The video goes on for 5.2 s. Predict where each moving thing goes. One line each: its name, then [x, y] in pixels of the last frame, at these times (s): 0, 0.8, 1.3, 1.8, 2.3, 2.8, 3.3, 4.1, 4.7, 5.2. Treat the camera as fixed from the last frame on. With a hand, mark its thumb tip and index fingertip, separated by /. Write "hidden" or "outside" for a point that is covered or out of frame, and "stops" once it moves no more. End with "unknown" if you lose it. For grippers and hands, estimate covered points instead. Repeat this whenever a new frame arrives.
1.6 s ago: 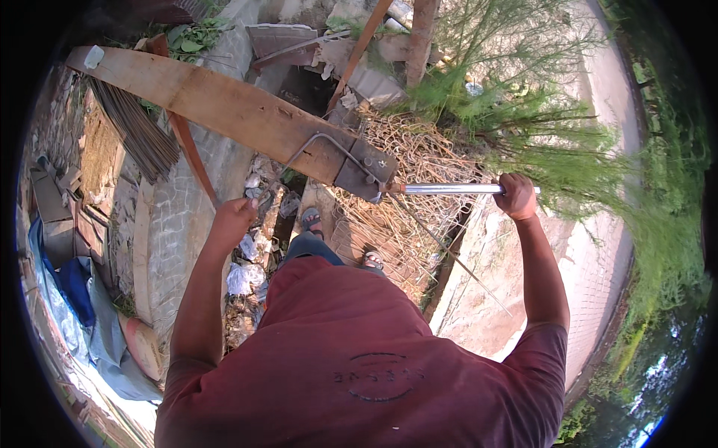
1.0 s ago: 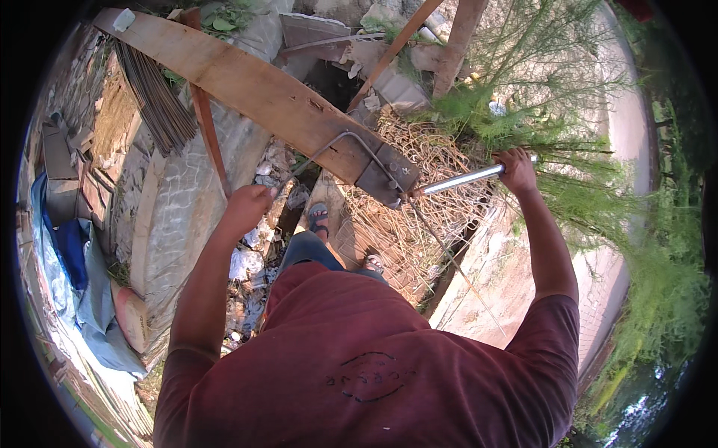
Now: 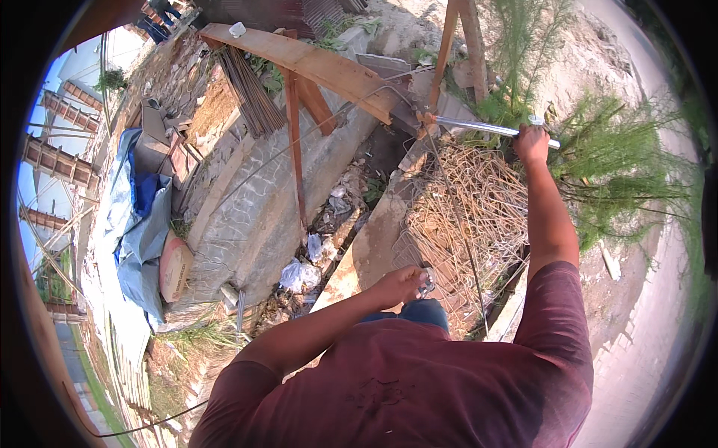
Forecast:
silver rebar bending wrench: [488, 128] [470, 155] [461, 161] [443, 180] [450, 177] [458, 165] [445, 177] [460, 156] [501, 134] [487, 117]
bent steel rebar rod: [402, 96] [403, 91] [402, 97] [415, 104] [410, 100] [410, 99] [417, 103] [422, 101] outside [278, 39]
left hand: [424, 276]/[423, 281] [323, 248]/[319, 253] [312, 257]/[306, 265] [279, 202]/[274, 209] [286, 221]/[282, 227] [293, 204]/[288, 212] [291, 194]/[285, 200] [343, 190]/[342, 192] [344, 153]/[350, 173] [286, 54]/[329, 45]
right hand: [516, 136]/[521, 130] [489, 181]/[505, 185] [492, 194]/[501, 213] [450, 228]/[454, 248] [462, 226]/[461, 245] [481, 209]/[484, 231] [447, 228]/[449, 249] [463, 213]/[469, 227] [469, 204]/[471, 200] [451, 172]/[450, 177]

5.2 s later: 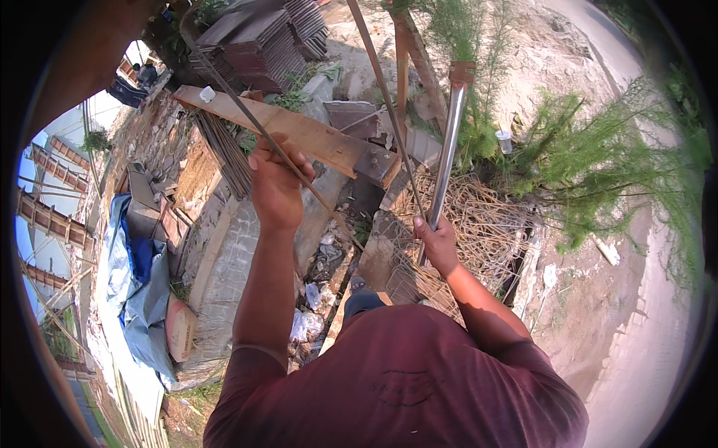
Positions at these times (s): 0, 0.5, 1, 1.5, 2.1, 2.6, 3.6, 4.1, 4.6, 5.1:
silver rebar bending wrench: [447, 159] [510, 107] [447, 173] [451, 183] [447, 163] [431, 175] [409, 158] [390, 149] [383, 138] [458, 179]
bent steel rebar rod: [245, 110] [305, 47] [298, 164] [274, 175] [263, 138] [289, 123] [300, 128] [290, 123] [292, 113] [298, 110]
left hand: [243, 153]/[280, 132] outside [246, 137]/[233, 138] [225, 147]/[224, 144] [201, 121]/[214, 128] [279, 129]/[279, 138] [284, 137]/[284, 145] [278, 134]/[283, 140] [294, 128]/[286, 118] [309, 122]/[296, 110]
right hand: [418, 220]/[419, 224] [453, 145]/[455, 153] [412, 179]/[419, 177] [413, 170]/[421, 164] [439, 156]/[447, 147] [442, 189]/[451, 190] [428, 193]/[443, 195] [408, 185]/[425, 187] [400, 174]/[414, 174] [476, 209]/[487, 220]

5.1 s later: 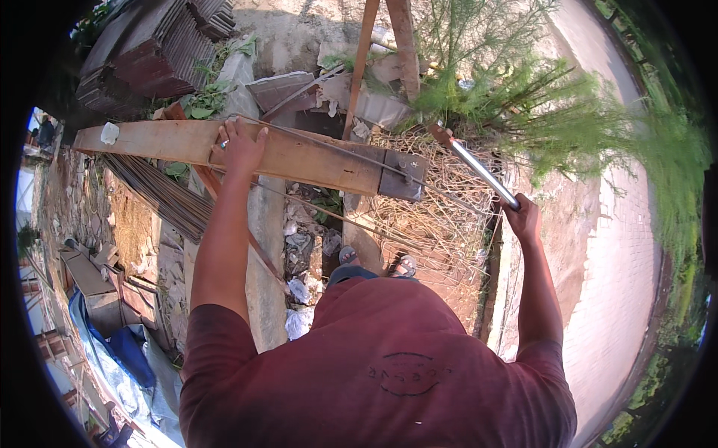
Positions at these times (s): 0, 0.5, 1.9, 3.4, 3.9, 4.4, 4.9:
silver rebar bending wrench: [476, 167] [477, 185] [465, 157] [473, 200] [445, 244] [460, 220] [470, 196]
bent steel rebar rod: [241, 119] [273, 137] [279, 143] [292, 151] [299, 144] [307, 138] [301, 135]
left hand: [264, 131]/[237, 119] [273, 130]/[249, 118] [244, 128]/[216, 127] [239, 142]/[217, 130] unknown
right hand: [503, 199]/[514, 208] [516, 177]/[524, 173] [488, 119]/[488, 118] [514, 186]/[516, 186] [479, 291]/[481, 292] [502, 253]/[506, 254] [516, 204]/[518, 206]

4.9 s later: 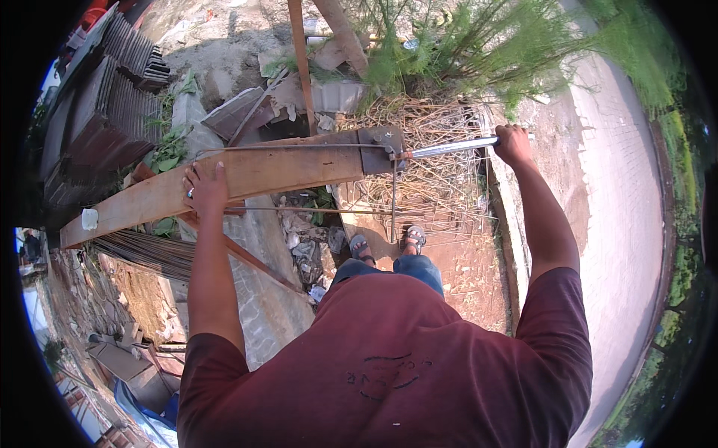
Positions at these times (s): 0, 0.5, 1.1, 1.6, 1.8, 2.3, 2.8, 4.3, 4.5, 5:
silver rebar bending wrench: [452, 147] [419, 160] [450, 122] [504, 36] [433, 81] [419, 87] [414, 98] [448, 110] [437, 105] [430, 102]
bent steel rebar rod: [269, 147] [258, 146] [233, 168] [277, 114] [289, 147] [289, 145] [277, 151] [303, 158] stops
left hand: [220, 166]/[193, 165] [225, 166]/[197, 164] [195, 192]/[184, 177] [156, 145]/[163, 154] [183, 167]/[187, 174] [195, 178]/[189, 176] [196, 176]/[191, 174] [241, 159]/[214, 146] stops
right hand: [499, 140]/[501, 141] [423, 209]/[423, 210] [441, 188]/[448, 195] [453, 121]/[457, 134] [423, 138]/[431, 150] [416, 140]/[425, 151] [413, 143]/[426, 154] [471, 80]/[476, 77] [445, 67]/[453, 61] [431, 67]/[438, 59]

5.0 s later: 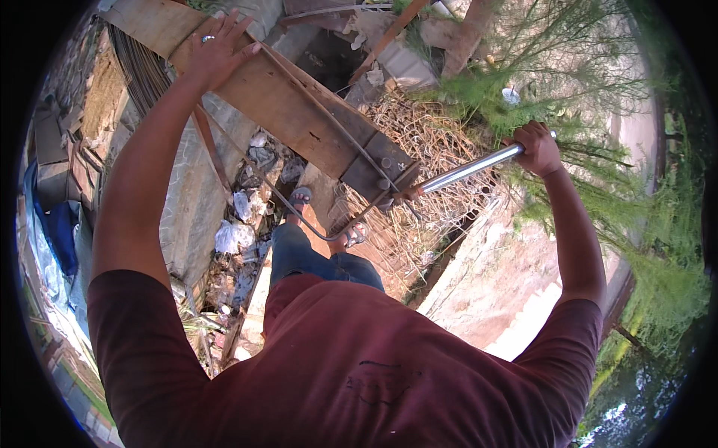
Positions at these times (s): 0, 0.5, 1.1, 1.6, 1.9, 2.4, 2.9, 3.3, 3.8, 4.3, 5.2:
silver rebar bending wrench: [473, 166] [469, 182] [435, 233] [407, 237] [423, 233] [439, 233] [433, 228] [430, 231] [424, 253] [399, 252] [426, 240]
bent steel rebar rod: [314, 103] [312, 105] [305, 104] [314, 80] [313, 88] [302, 176] [348, 132] [331, 113] [339, 118] [332, 106] [340, 113]
left hand: [254, 49]/[248, 17] [219, 34]/[221, 6] [219, 31]/[219, 5] [232, 30]/[229, 3] [247, 127]/[255, 97] [266, 180]/[258, 161] [269, 180]/[259, 200] [267, 158]/[256, 177] [260, 156]/[248, 173] [261, 153]/[252, 171] [266, 154]/[259, 175]
right hand: [510, 141]/[523, 144] [515, 157]/[521, 155] [479, 258]/[479, 260] [429, 284]/[431, 289] [428, 284]/[431, 291] [431, 278]/[433, 284] [432, 273]/[434, 277] [430, 277]/[434, 281] [440, 301]/[448, 301] [424, 290]/[435, 290] [440, 294]/[447, 296]

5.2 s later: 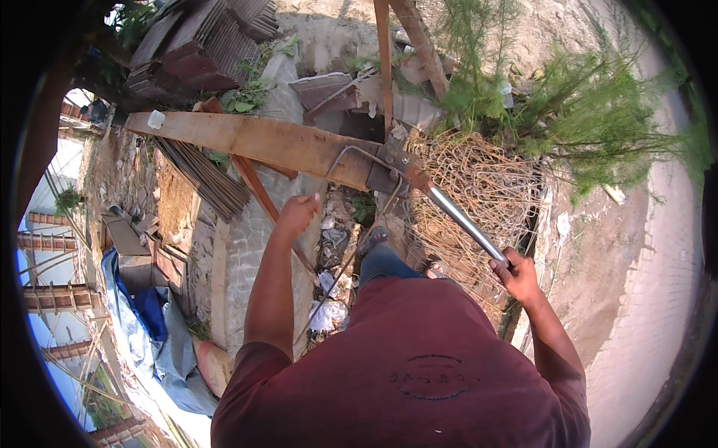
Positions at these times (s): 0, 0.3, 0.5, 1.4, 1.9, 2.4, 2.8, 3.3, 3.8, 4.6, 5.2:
silver rebar bending wrench: [460, 217] [475, 224] [470, 229] [491, 157] [483, 143] [477, 145] [459, 217] [465, 218] [441, 233] [480, 228] [503, 372]
bent steel rebar rod: [359, 150] [364, 151] [365, 154] [363, 153] [365, 154] [363, 151] [358, 150] [371, 138] [374, 138] [376, 212] [419, 277]
left hand: [318, 194]/[318, 213] [321, 197]/[321, 215] [322, 197]/[321, 215] [326, 200]/[324, 220] [325, 201]/[324, 220] [322, 196]/[321, 214] [314, 191]/[312, 208] [325, 180]/[324, 197] [326, 176]/[324, 193] [342, 237]/[332, 248] [418, 265]/[412, 264]
right hand: [492, 261]/[502, 265] [509, 252]/[523, 252] [492, 251]/[512, 254] [508, 137]/[517, 137] [500, 122]/[496, 119] [510, 123]/[511, 119] [498, 236]/[509, 234] [492, 257]/[508, 263] [463, 279]/[474, 288] [503, 273]/[510, 276] [499, 387]/[497, 392]

